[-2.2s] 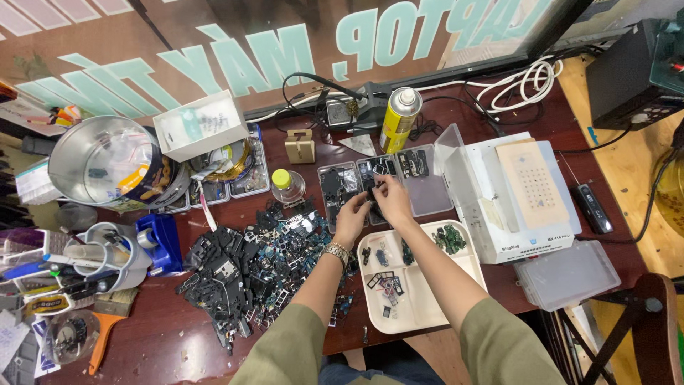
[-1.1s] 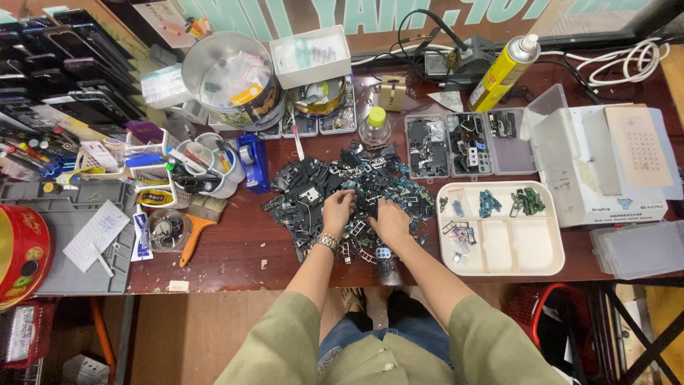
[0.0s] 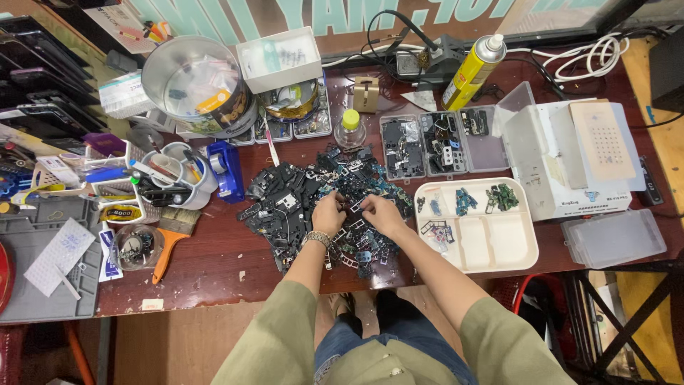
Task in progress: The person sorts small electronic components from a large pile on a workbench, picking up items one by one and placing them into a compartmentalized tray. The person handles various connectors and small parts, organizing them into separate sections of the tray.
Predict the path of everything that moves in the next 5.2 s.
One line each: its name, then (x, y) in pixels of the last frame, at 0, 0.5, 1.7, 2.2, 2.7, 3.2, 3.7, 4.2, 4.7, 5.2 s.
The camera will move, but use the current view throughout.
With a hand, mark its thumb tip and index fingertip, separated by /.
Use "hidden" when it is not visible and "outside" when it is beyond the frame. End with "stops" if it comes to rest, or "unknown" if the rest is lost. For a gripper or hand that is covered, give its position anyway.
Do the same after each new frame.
small black phone module: hidden (343, 200) (404, 172) (435, 146) hidden hidden hidden hidden hidden hidden
small silver metal frame: hidden hidden hidden hidden hidden hidden (353, 204) (366, 198) (391, 189) (428, 218)
left hand: (342, 214)/(341, 203) (333, 201)/(335, 196) (396, 177)/(397, 172) (420, 160)/(419, 156) (384, 163)/(384, 159) (339, 197)/(342, 195) (339, 221)/(339, 215) (347, 207)/(346, 204) (389, 190)/(391, 186) (417, 219)/(418, 214)
right hand: (364, 213)/(364, 206) (354, 218)/(357, 209) (410, 181)/(412, 168) (437, 152)/(438, 143) (411, 165)/(408, 161) (371, 209)/(367, 202) (357, 207)/(359, 201) (368, 204)/(367, 201) (391, 198)/(393, 194) (436, 227)/(439, 220)

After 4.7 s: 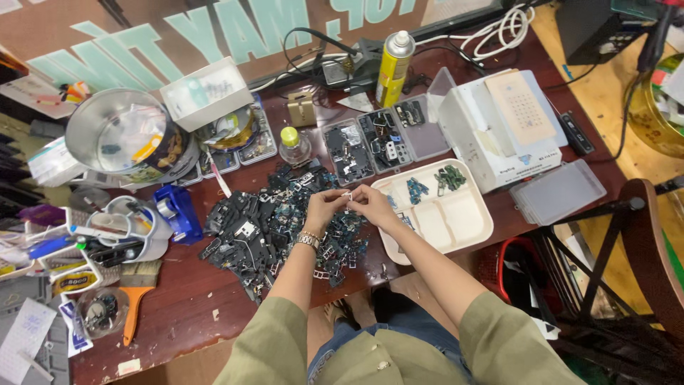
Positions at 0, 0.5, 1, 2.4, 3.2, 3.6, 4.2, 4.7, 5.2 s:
small silver metal frame: (348, 196) (392, 215) hidden hidden hidden hidden hidden hidden hidden
black flex connector: hidden hidden hidden hidden (359, 212) (339, 210) (380, 184) (403, 135) hidden
left hand: (346, 198)/(349, 194) (382, 219)/(383, 214) (308, 218)/(308, 215) (325, 222)/(324, 222) (329, 227)/(323, 223) (332, 214)/(332, 207) (374, 186)/(374, 181) (381, 164)/(379, 151) (346, 177)/(348, 170)
right hand: (350, 205)/(352, 200) (400, 222)/(402, 215) (336, 237)/(331, 230) (342, 209)/(343, 206) (360, 213)/(358, 209) (349, 211)/(342, 203) (386, 186)/(385, 180) (403, 142)/(402, 130) (366, 174)/(364, 167)

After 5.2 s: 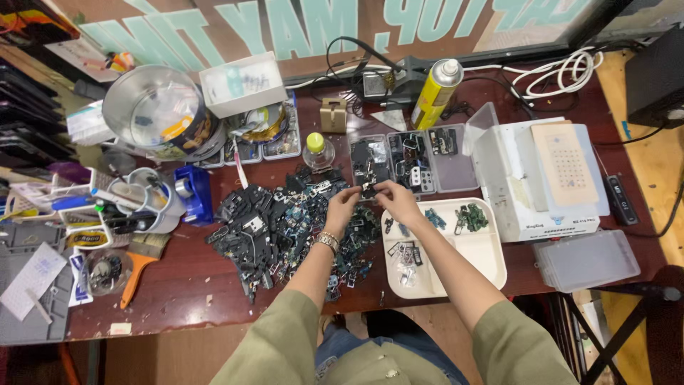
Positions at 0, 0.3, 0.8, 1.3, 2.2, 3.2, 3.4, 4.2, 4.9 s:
small dark grey component: hidden hidden hidden hidden hidden hidden (327, 223) (386, 214) (409, 206)
left hand: (358, 195)/(361, 188) (316, 218)/(319, 214) (311, 231)/(314, 228) (329, 236)/(316, 234) (329, 238)/(320, 236) (335, 237)/(325, 229) (331, 226)/(324, 224) (384, 208)/(383, 207) (365, 201)/(368, 198)
right hand: (378, 197)/(377, 189) (353, 227)/(350, 221) (336, 241)/(341, 225) (347, 236)/(349, 229) (342, 220)/(345, 216) (355, 222)/(355, 220) (357, 223)/(357, 221) (391, 219)/(393, 211) (404, 209)/(407, 203)

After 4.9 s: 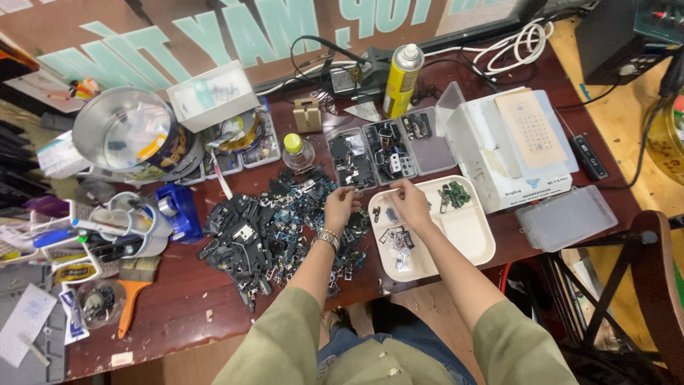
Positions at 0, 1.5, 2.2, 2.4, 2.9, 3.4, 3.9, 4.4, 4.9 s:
small teal circuit board: hidden (302, 221) (283, 216) (297, 204) (363, 199) (404, 205) (399, 199) hidden hidden
left hand: (352, 192)/(355, 189) (303, 226)/(301, 225) (278, 227)/(275, 217) (286, 216)/(292, 212) (339, 210)/(340, 210) (385, 214)/(387, 210) (375, 209)/(378, 205) (360, 197)/(364, 194) (258, 235)/(256, 232)
right hand: (390, 194)/(393, 187) (305, 218)/(304, 218) (294, 197)/(291, 199) (307, 186)/(300, 190) (360, 201)/(360, 191) (405, 204)/(406, 201) (404, 194)/(402, 192) (369, 194)/(369, 191) (302, 223)/(302, 218)

